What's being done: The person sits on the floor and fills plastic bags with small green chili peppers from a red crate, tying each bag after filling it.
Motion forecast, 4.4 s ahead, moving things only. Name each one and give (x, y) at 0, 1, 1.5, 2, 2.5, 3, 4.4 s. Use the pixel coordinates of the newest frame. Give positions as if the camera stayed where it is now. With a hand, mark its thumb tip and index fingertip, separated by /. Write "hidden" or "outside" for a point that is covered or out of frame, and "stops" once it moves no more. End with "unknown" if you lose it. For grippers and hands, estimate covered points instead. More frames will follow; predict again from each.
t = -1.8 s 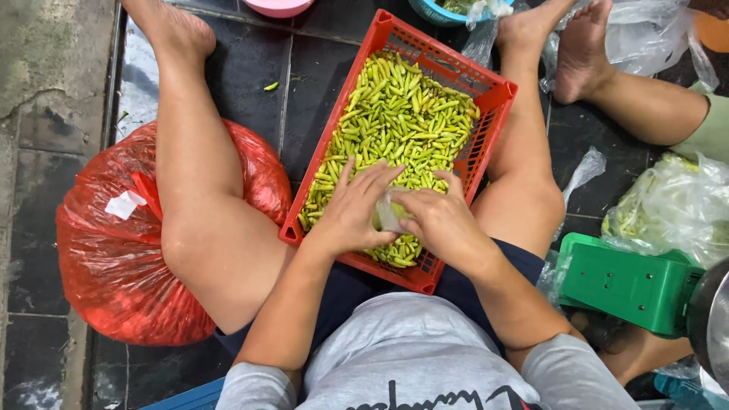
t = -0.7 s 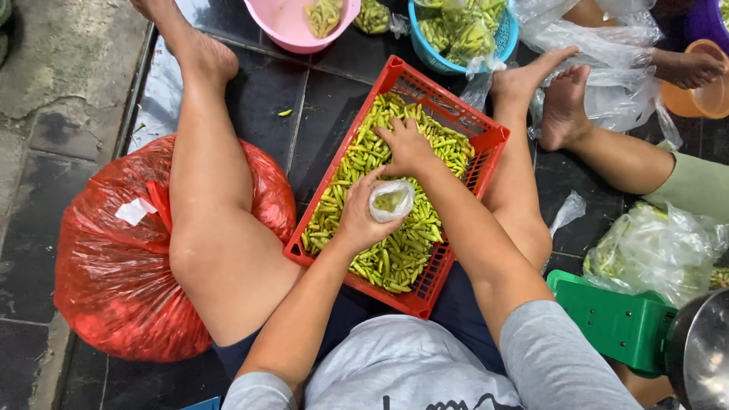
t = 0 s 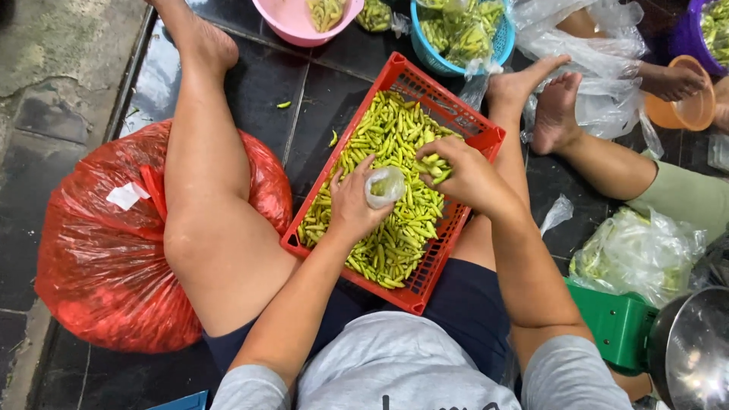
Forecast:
small clear plastic bag: (385, 186) (383, 193) (384, 192) (384, 195) (386, 202) (383, 191) (380, 191)
handful of green chilies: (434, 167) (400, 187) (393, 188) (398, 190) (390, 205) (377, 195) hidden
left hand: (393, 204)/(373, 154) (399, 210)/(380, 159) (398, 208)/(377, 157) (399, 213)/(377, 160) (401, 216)/(381, 165) (395, 205)/(367, 155) (396, 218)/(389, 166)
right hand: (422, 180)/(414, 153) (406, 201)/(393, 183) (399, 190)/(388, 170) (410, 183)/(403, 172) (394, 192)/(394, 189) (414, 161)/(408, 153) (392, 199)/(382, 199)

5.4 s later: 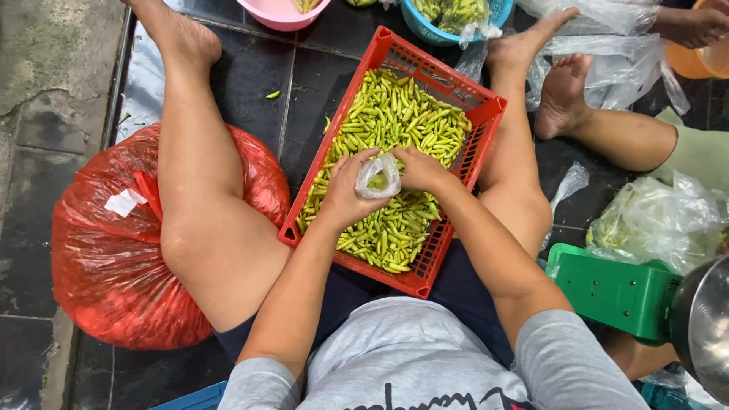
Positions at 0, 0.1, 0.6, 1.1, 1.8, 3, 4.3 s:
small clear plastic bag: (378, 177) (378, 177) (374, 172) (370, 173) (369, 178) (376, 181) (414, 160)
handful of green chilies: hidden hidden (433, 156) (384, 172) (371, 174) hidden hidden
left hand: (393, 200)/(379, 151) (392, 200)/(379, 151) (389, 198)/(372, 150) (388, 196)/(370, 154) (389, 199)/(373, 152) (373, 179)/(369, 176) (402, 222)/(392, 184)
right hand: (386, 183)/(388, 154) (386, 183)/(389, 155) (429, 169)/(418, 144) (391, 183)/(378, 163) (378, 178)/(370, 176) (381, 179)/(387, 156) (397, 169)/(417, 124)

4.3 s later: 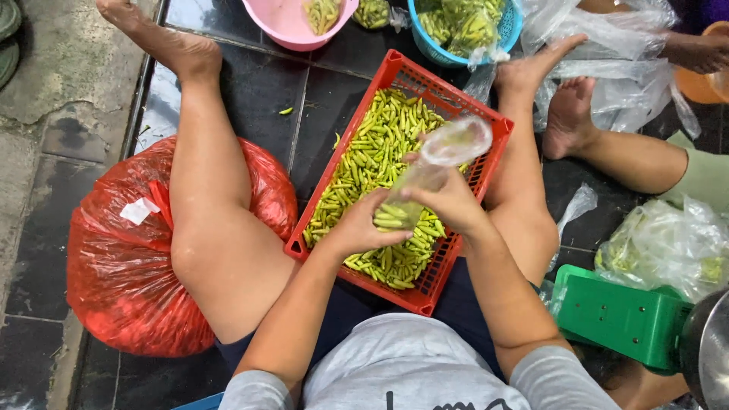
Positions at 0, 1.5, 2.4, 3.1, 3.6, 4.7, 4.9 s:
small clear plastic bag: (424, 180) (374, 178) (386, 208) (385, 211) (388, 211) (388, 224) (383, 228)
left hand: (410, 240)/(401, 202) (352, 175)/(385, 170) (379, 213)/(354, 164) (381, 209)/(368, 166) (390, 206)/(390, 190) (381, 215)/(344, 159) (375, 216)/(328, 165)
right hand: (406, 188)/(427, 144) (430, 198)/(400, 202) (387, 205)/(376, 198) (388, 212)/(395, 182) (392, 201)/(395, 197) (389, 236)/(385, 197) (388, 244)/(385, 203)

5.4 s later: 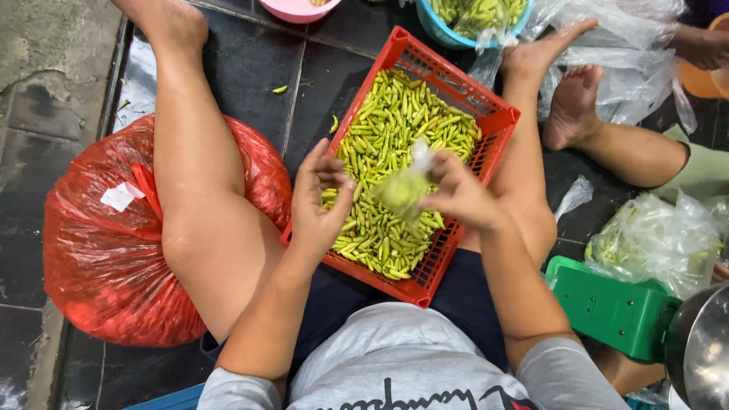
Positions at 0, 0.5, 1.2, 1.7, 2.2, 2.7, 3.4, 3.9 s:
small clear plastic bag: (407, 182) (471, 3) hidden hidden hidden hidden hidden hidden
small clear plastic bag: (574, 196) (574, 196) (574, 196) (591, 223) (520, 195) (476, 181) (427, 164) (446, 151)
left hand: (351, 185)/(326, 141) (315, 150)/(302, 124) (282, 98)/(285, 84) (351, 103)/(359, 86) (419, 195)/(396, 155) (423, 226)/(421, 198) (390, 183)/(394, 191) (402, 200)/(408, 197)
right hand: (419, 201)/(422, 160) (477, 48)/(541, 28) (529, 258)/(533, 245) (554, 233)/(559, 230) (539, 187)/(531, 185) (514, 150)/(511, 171) (420, 176)/(427, 172) (447, 149)/(459, 153)

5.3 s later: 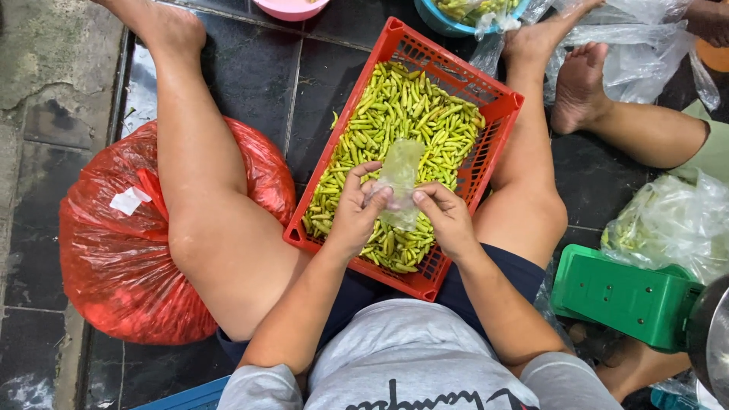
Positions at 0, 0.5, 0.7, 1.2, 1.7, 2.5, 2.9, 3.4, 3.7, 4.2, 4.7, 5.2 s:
small clear plastic bag: (400, 182) (437, 169) (429, 154) (425, 164) (409, 184) (408, 192) (408, 205) (382, 205) (369, 181) (383, 180) (386, 182) (387, 188)
handful of green chilies: hidden hidden hidden hidden hidden hidden hidden hidden hidden hidden (417, 188) (397, 180)
left hand: (394, 190)/(384, 163) (388, 189)/(391, 193) (406, 207)/(396, 197) (402, 205)/(397, 194) (384, 196)/(381, 186) (399, 207)/(397, 198) (410, 227)/(405, 199) (403, 227)/(386, 168) (400, 195)/(359, 144) (406, 197)/(377, 147) (406, 198)/(382, 151) (408, 206)/(387, 155)
right hand: (419, 193)/(412, 194) (398, 215)/(406, 198) (419, 194)/(417, 193) (433, 188)/(423, 195) (414, 198)/(417, 198) (418, 204)/(425, 176) (415, 216)/(413, 206) (406, 208)/(391, 206) (395, 195)/(401, 152) (379, 212)/(397, 173) (416, 195)/(413, 181) (403, 189)/(402, 181)

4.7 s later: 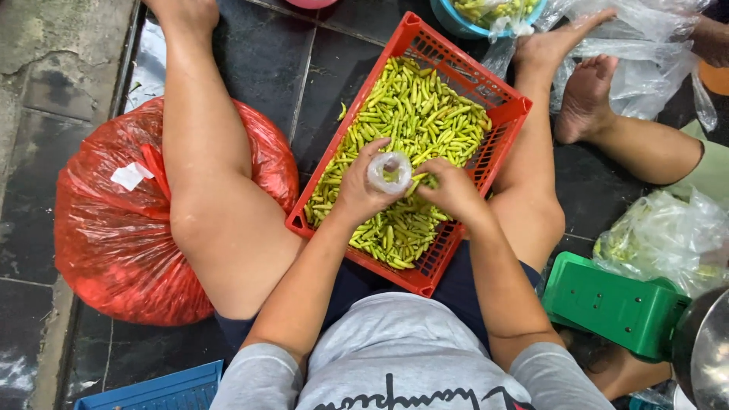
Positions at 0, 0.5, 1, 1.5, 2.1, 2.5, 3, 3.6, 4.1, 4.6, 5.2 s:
small clear plastic bag: (390, 173) (390, 179) (387, 180) (383, 191) (391, 185) (388, 180) (395, 182) (394, 183) (395, 183) (395, 182) (401, 182)
handful of green chilies: (419, 182) (404, 170) (391, 178) (389, 188) (391, 185) (388, 180) hidden hidden hidden hidden hidden
handful of green chilies: hidden hidden hidden hidden hidden hidden (451, 187) (415, 187) (406, 184) (394, 180) (403, 182)
left hand: (408, 191)/(388, 141) (409, 199)/(393, 146) (405, 198)/(382, 141) (405, 197)/(366, 143) (414, 199)/(381, 145) (410, 194)/(380, 140) (408, 195)/(388, 144) (410, 198)/(394, 142) (415, 200)/(387, 138) (416, 190)/(359, 132) (419, 195)/(370, 140)
right hand: (418, 190)/(415, 175) (409, 179)/(408, 170) (408, 197)/(393, 189) (424, 171)/(420, 148) (387, 206)/(394, 176) (388, 207)/(399, 182) (444, 204)/(434, 171) (422, 203)/(404, 175) (411, 198)/(395, 174) (384, 189)/(381, 139) (413, 178)/(414, 170)

